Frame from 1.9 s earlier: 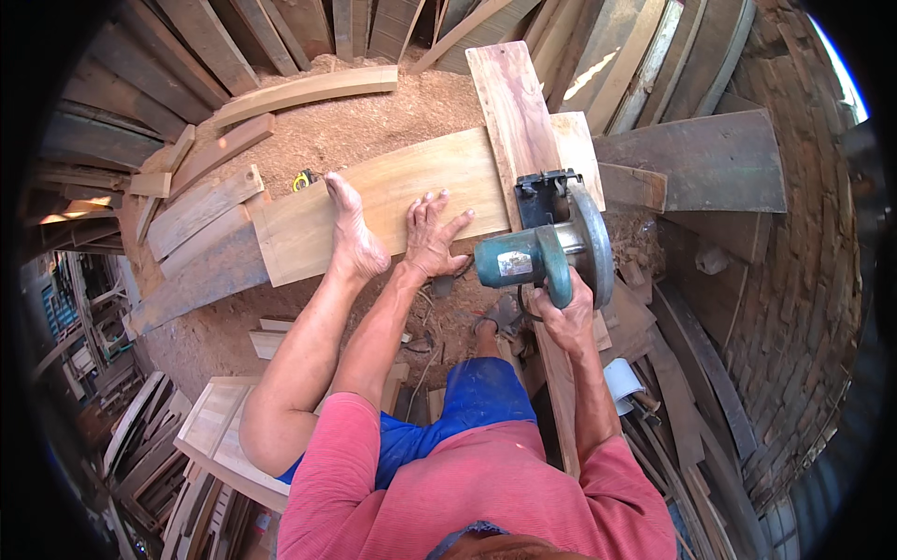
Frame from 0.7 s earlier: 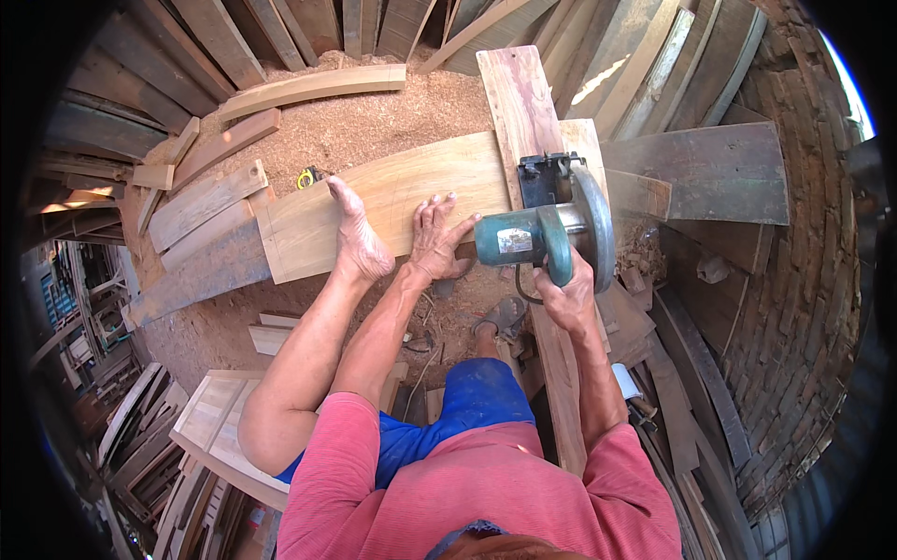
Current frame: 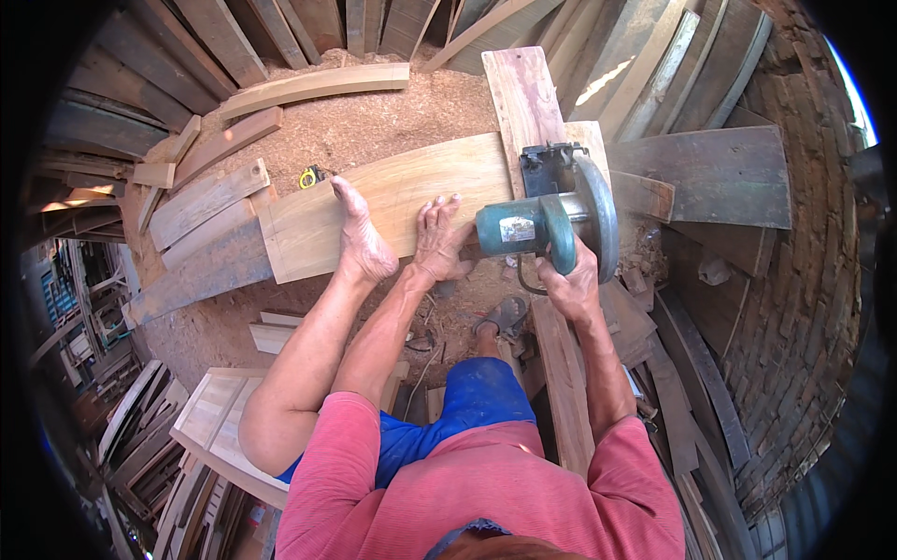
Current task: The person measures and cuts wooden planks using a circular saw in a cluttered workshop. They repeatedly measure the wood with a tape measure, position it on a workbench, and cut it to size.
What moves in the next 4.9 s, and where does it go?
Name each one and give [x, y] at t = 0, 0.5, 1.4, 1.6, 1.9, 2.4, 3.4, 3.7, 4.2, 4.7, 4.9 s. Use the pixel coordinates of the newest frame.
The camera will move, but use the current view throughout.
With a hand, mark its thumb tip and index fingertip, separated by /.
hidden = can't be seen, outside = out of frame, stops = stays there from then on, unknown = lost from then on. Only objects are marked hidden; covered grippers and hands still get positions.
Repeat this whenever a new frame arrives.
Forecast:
teal circular saw: [551, 221] [550, 209] [545, 187] [546, 183] [542, 178] [541, 176] [538, 161] [538, 157] [542, 139] [579, 146] [642, 221]
right hand: [543, 263]/[549, 255] [540, 250]/[545, 239] [538, 224]/[544, 214] [539, 220]/[542, 206] [538, 214]/[541, 198] [538, 213]/[541, 196] [533, 199]/[540, 189] [532, 194]/[539, 182] [524, 176]/[528, 153] [563, 164]/[568, 138] [631, 242]/[636, 214]

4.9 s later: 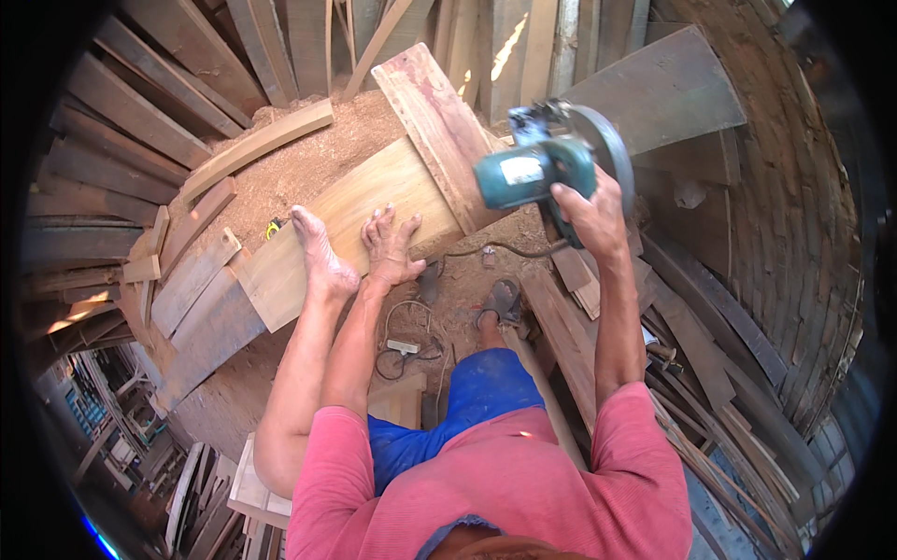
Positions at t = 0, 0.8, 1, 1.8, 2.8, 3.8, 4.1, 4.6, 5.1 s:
teal circular saw: [554, 165] [563, 240] [556, 238] [558, 231] [529, 226] stops
wide pale wooden plank: [359, 224] [359, 224] [359, 224] [359, 224] [359, 224] [366, 232] [368, 232] [366, 225] [383, 226]
reddish wooden saw guide with crosspiece: [446, 137] [446, 137] [446, 137] [446, 137] [446, 137] [190, 234] [199, 233] stops
left hand: [419, 264]/[417, 217] [410, 263]/[415, 199] [407, 267]/[412, 202] [402, 271]/[410, 212] [424, 263]/[426, 204] [216, 279]/[208, 268] [228, 278]/[218, 269] [304, 259]/[283, 230] [305, 250]/[302, 219]
right hand: [556, 190]/[556, 161] [554, 254]/[558, 238] [548, 250]/[549, 236] [535, 243]/[537, 235] [533, 238]/[537, 225] [365, 265]/[382, 219] [368, 265]/[385, 218] [368, 261]/[385, 222] [462, 214]/[458, 218]

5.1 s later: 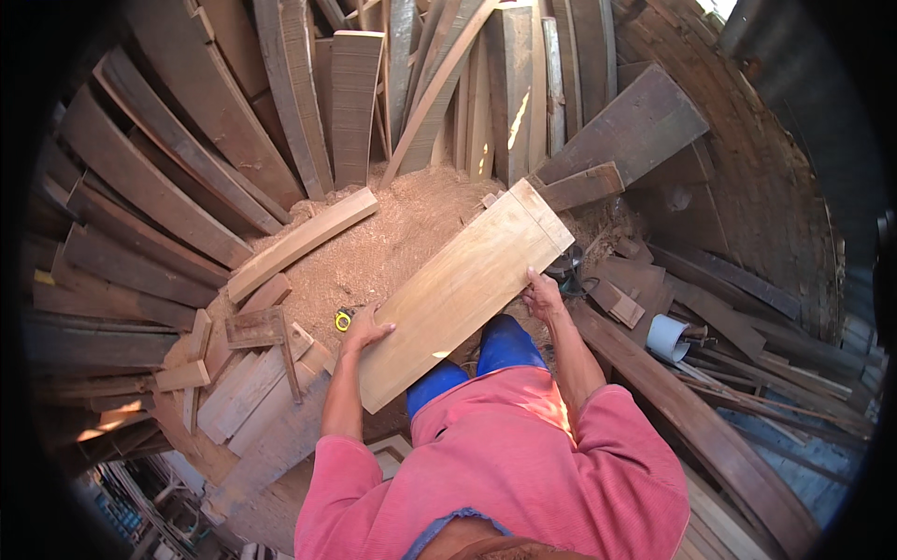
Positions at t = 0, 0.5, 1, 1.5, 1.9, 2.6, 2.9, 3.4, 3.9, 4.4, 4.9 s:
wide pale wooden plank: [460, 294] [461, 291] [318, 300] [239, 415] [233, 478] [311, 454] [357, 423] [360, 393] [341, 415] stops
yellow tape measure: [343, 319] [343, 319] [343, 319] [343, 319] [343, 319] [343, 319] [343, 319] [343, 319] [357, 306] [344, 305] [344, 371]
left hand: [396, 328]/[383, 301] [404, 302]/[389, 277] [335, 379]/[323, 358] [312, 426]/[288, 398] [206, 524]/[180, 486] [301, 500]/[300, 474] [350, 474]/[352, 448] [360, 438]/[367, 429] [377, 447]/[378, 450] [380, 440]/[369, 449] [373, 400]/[378, 391]
right hand: [529, 269]/[524, 274] [517, 290]/[521, 274] [391, 415]/[365, 321] [223, 492]/[211, 425] [268, 466]/[257, 411] [343, 386]/[352, 362] [381, 364]/[390, 346] [360, 315]/[359, 294] [362, 318]/[355, 291] [340, 305]/[339, 293] [350, 377]/[328, 353]

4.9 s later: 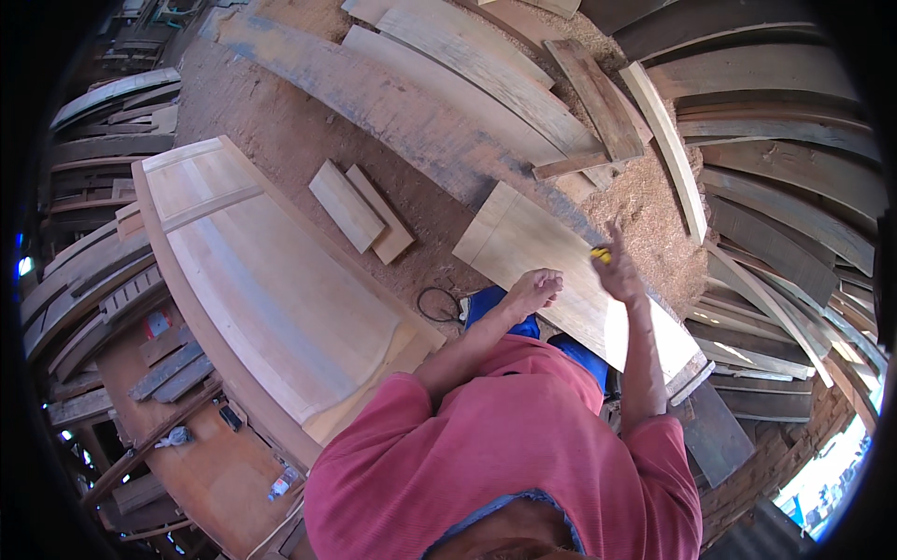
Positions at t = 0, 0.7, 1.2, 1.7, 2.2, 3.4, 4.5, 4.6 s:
wide pale wooden plank: [575, 273] [575, 273] [575, 273] [575, 273] [575, 273] [574, 288] [495, 302] [494, 303]
yellow tape measure: [601, 255] [565, 280] [570, 287] [556, 304] [558, 303] [648, 213] stops
left hand: [559, 284]/[560, 280] [467, 219]/[464, 216] [473, 222]/[471, 221] [460, 245]/[459, 242] [462, 245]/[458, 238] [494, 262]/[499, 264] [442, 299]/[444, 291] [437, 299]/[440, 292]
right hand: [592, 259]/[609, 224] [555, 292]/[561, 267] [561, 297]/[567, 274] [546, 315]/[553, 292] [545, 313]/[553, 290] [693, 360]/[712, 361] [623, 333]/[610, 326] [617, 330]/[604, 322]

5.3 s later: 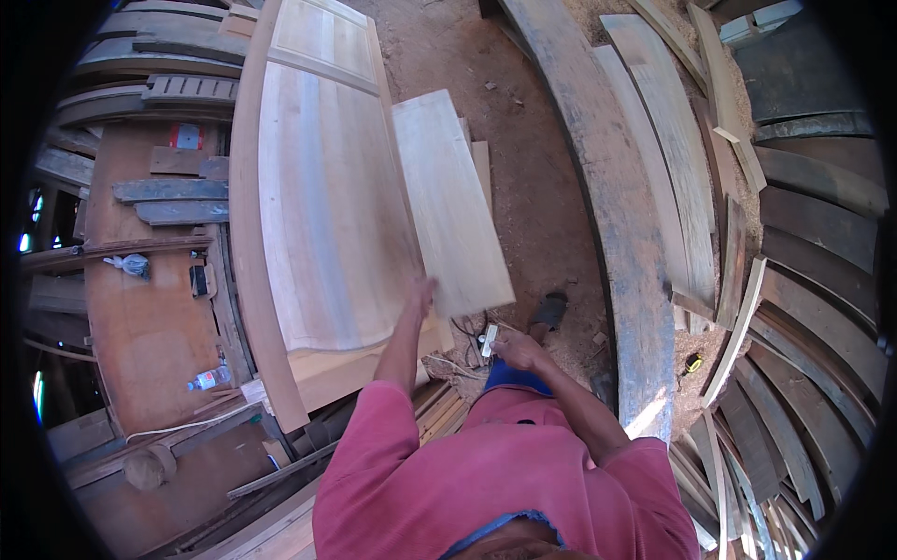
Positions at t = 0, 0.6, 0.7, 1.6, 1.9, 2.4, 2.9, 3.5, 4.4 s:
wide pale wooden plank: [451, 203] [469, 168] stops
pale plank with stepped end: [670, 119] [670, 119] [670, 119] [670, 119] [670, 119] [670, 119] [671, 115] [694, 116] [675, 132]
left hand: [433, 278]/[432, 278] [534, 342]/[532, 335] [525, 318]/[527, 312] [663, 305]/[678, 283] [678, 271]/[692, 244] [658, 247]/[655, 226] [660, 252]/[656, 232] [657, 250]/[654, 231] [685, 189]/[677, 179]
right hand: [494, 342]/[500, 349] [628, 383]/[627, 384] [612, 393]/[612, 391] [652, 393]/[652, 392] [678, 355]/[677, 354] [705, 237]/[713, 236] [697, 227]/[705, 233] [736, 206]/[745, 205] [688, 220]/[694, 208]

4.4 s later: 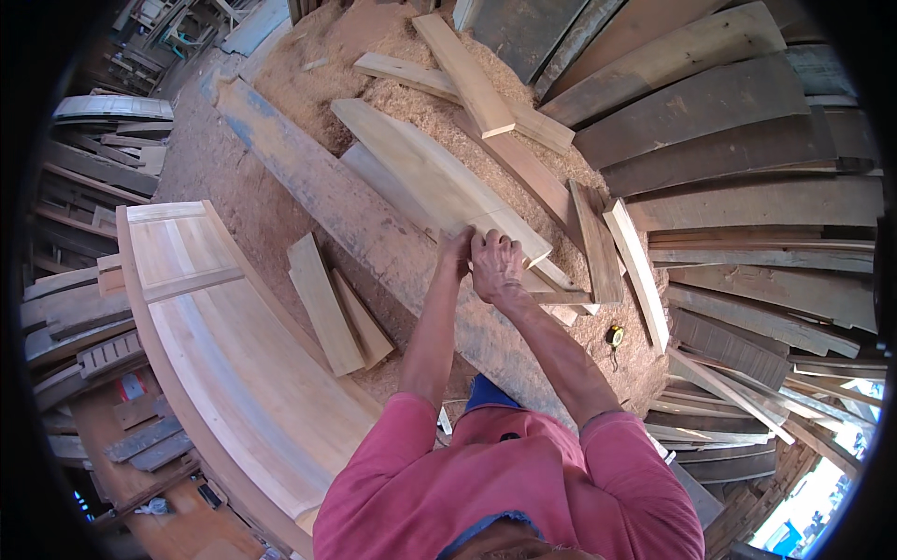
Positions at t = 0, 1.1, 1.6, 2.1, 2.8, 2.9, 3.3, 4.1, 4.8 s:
pale plank with stepped end: [439, 179] [472, 306] [446, 292] [458, 276] [473, 300] [488, 315] [502, 338] [579, 429] [595, 437]
left hand: [475, 226]/[467, 218] [454, 378]/[457, 371] [484, 392]/[508, 378] [467, 302]/[456, 297] [466, 336]/[456, 322] [485, 357]/[476, 342] [451, 314]/[449, 308] [527, 418]/[523, 414] [510, 372]/[497, 357]
right hand: [481, 265]/[482, 247] [515, 389]/[521, 377] [487, 404]/[499, 382] [513, 391]/[517, 376] [551, 393]/[552, 386] [566, 404]/[561, 405] [584, 431]/[571, 429] [638, 481]/[628, 483] [624, 494]/[618, 492]

